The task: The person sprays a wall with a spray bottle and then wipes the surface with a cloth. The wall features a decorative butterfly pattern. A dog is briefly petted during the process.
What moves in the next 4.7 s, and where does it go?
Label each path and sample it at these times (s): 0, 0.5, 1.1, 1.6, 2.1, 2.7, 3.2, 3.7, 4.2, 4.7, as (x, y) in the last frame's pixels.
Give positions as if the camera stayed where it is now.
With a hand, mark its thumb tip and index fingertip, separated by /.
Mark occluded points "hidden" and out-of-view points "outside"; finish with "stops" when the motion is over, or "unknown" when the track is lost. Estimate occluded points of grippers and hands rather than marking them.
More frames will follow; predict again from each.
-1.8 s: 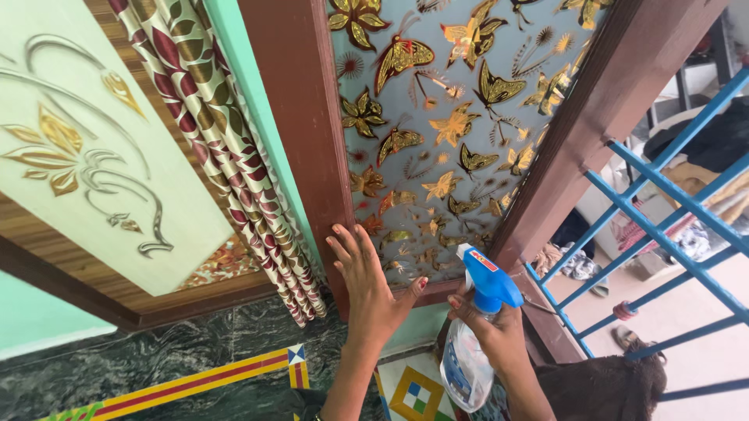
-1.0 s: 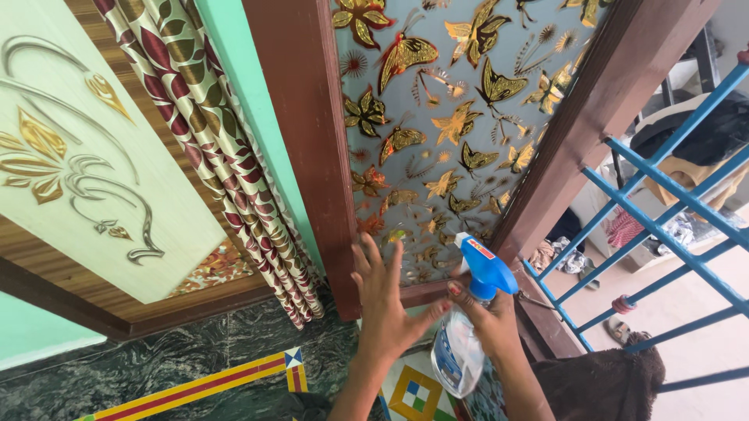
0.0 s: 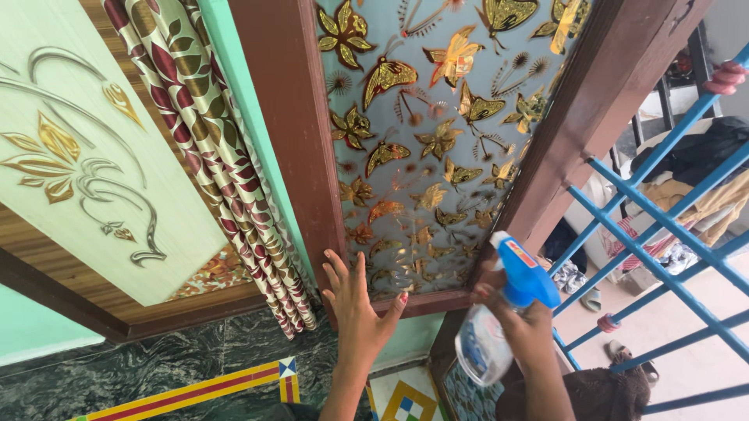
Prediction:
clear spray bottle with blue trigger head: (500, 313) (508, 279) (475, 233) (479, 311) (467, 344) (495, 346) (502, 334) (479, 301) (481, 280) (487, 271)
left hand: (409, 294)/(360, 252) (406, 296)/(362, 253) (401, 296)/(361, 256) (401, 294)/(362, 255) (367, 293)/(362, 251) (362, 298)/(361, 254) (372, 298)/(362, 257) (400, 275)/(364, 233) (401, 268)/(362, 229) (411, 273)/(362, 221)
right hand: (486, 295)/(489, 283) (492, 255)/(504, 241) (446, 219)/(458, 190) (469, 288)/(475, 274) (446, 324)/(452, 311) (479, 326)/(488, 317) (485, 320)/(500, 297) (456, 290)/(469, 273) (456, 272)/(470, 251) (461, 260)/(471, 244)

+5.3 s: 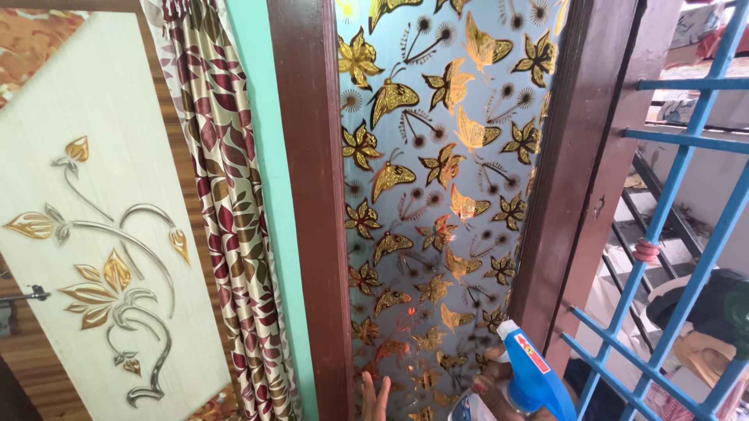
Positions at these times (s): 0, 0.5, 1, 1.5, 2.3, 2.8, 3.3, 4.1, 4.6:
clear spray bottle with blue trigger head: (515, 392) (520, 373) (503, 312) (515, 389) outside outside outside (507, 394) (507, 394)
brown cloth: outside outside outside outside outside outside outside (422, 390) (407, 340)
wood-framed window shutter with butterfly glass: (428, 287) (428, 287) (428, 287) (428, 287) (428, 287) (428, 287) (428, 287) (428, 287) (396, 269)
left hand: (405, 400)/(389, 363) (463, 414)/(447, 382) outside/(454, 405) outside outside outside outside outside/(409, 390) (360, 375)/(347, 351)
right hand: (481, 380)/(499, 357) (491, 353)/(509, 322) (477, 300)/(495, 278) (484, 380)/(491, 362) outside outside outside outside/(447, 399) (410, 366)/(458, 340)

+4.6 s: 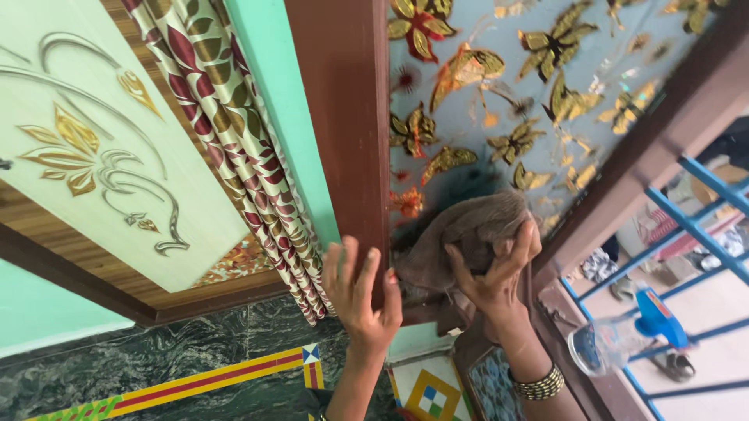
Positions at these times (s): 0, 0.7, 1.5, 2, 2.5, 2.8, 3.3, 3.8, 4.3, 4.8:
brown cloth: (466, 243) (438, 271) (483, 247) (488, 240) (493, 272) (519, 242) (498, 265) (438, 240) (399, 275) (380, 224)
wood-framed window shutter with butterfly glass: (491, 150) (483, 162) (491, 153) (482, 150) (476, 151) (476, 151) (476, 151) (476, 146) (469, 159) (470, 157)
left hand: (388, 273)/(371, 250) (377, 241)/(333, 220) (379, 235)/(338, 211) (403, 233)/(357, 220) (471, 298)/(429, 262) (490, 303)/(486, 268) (479, 295)/(471, 265) (427, 273)/(405, 241) (386, 299)/(366, 269) (375, 266)/(344, 235)
right hand: (451, 247)/(529, 226) (403, 269)/(407, 266) (494, 237)/(509, 222) (493, 221)/(498, 214) (500, 265)/(521, 253) (522, 227)/(560, 210) (508, 261)/(537, 243) (445, 239)/(458, 217) (390, 281)/(384, 260) (384, 225)/(389, 198)

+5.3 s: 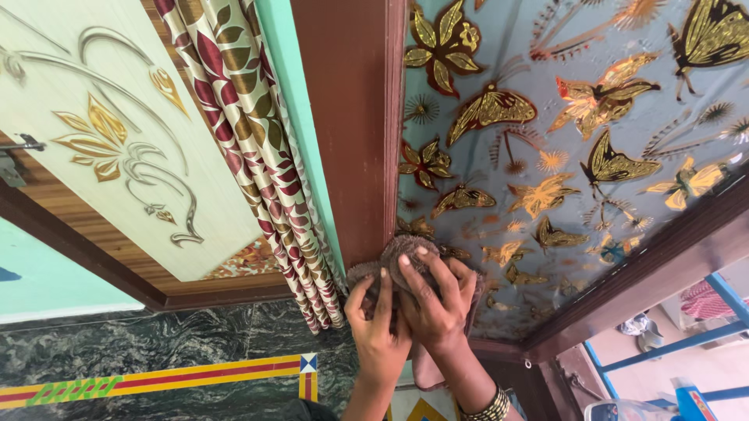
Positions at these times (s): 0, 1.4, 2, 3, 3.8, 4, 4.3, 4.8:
brown cloth: (412, 281) (443, 268) (549, 251) (549, 220) (516, 302) (517, 309) (502, 300) (416, 311)
wood-framed window shutter with butterfly glass: (517, 196) (506, 198) (501, 200) (494, 185) (510, 203) stops
left hand: (398, 303)/(385, 275) (441, 303)/(416, 265) (530, 298)/(542, 239) (535, 276)/(567, 211) (524, 342)/(533, 299) (522, 351)/(529, 299) (491, 348)/(490, 291) (407, 342)/(398, 303)
right hand: (407, 280)/(405, 260) (440, 269)/(440, 251) (571, 243)/(618, 225) (578, 204)/(629, 200) (546, 318)/(566, 294) (540, 325)/(561, 298) (516, 314)/(530, 288) (417, 323)/(420, 302)

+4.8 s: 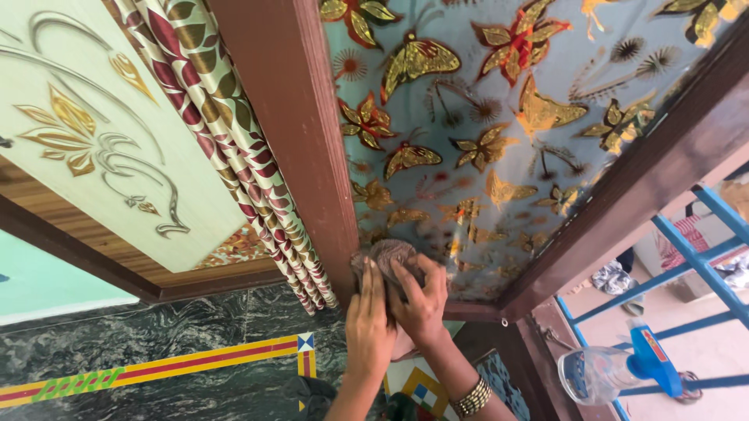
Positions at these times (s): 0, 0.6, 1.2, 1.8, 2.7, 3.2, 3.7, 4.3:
brown cloth: (392, 271) (431, 281) (493, 280) (474, 310) (380, 298) (443, 315) (490, 274) (489, 247)
left hand: (386, 301)/(373, 264) (447, 314)/(425, 271) (498, 334)/(498, 270) (485, 356)/(454, 301) (399, 314)/(365, 284) (450, 335)/(425, 293) (486, 319)/(480, 257) (473, 275)/(466, 245)
right hand: (394, 282)/(394, 261) (446, 283)/(446, 268) (514, 284)/(529, 265) (483, 323)/(487, 301) (379, 295)/(375, 278) (437, 307)/(436, 294) (497, 280)/(503, 259) (499, 241)/(521, 223)

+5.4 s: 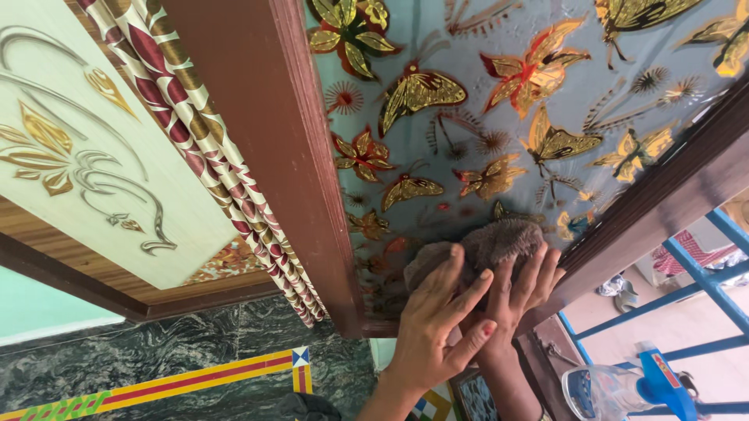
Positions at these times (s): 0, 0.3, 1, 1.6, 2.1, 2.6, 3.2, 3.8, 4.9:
brown cloth: (480, 260) (502, 263) (516, 245) (485, 242) (412, 238) (374, 253) (428, 243) (375, 221) (532, 254)
wood-framed window shutter with butterfly glass: (466, 181) (466, 181) (466, 181) (457, 177) (455, 174) (457, 160) (439, 164) (444, 167) (426, 189)
left hand: (490, 325)/(485, 273) (510, 360)/(507, 295) (469, 285)/(435, 214) (436, 284)/(407, 222) (335, 252)/(333, 219) (331, 252)/(332, 211) (337, 247)/(352, 218) (335, 252)/(355, 219) (422, 239)/(350, 186)
right hand: (467, 283)/(506, 255) (484, 280)/(534, 250) (502, 260)/(558, 212) (477, 260)/(517, 206) (383, 248)/(422, 196) (347, 253)/(369, 220) (438, 231)/(469, 194) (371, 219)/(374, 182) (536, 228)/(586, 196)

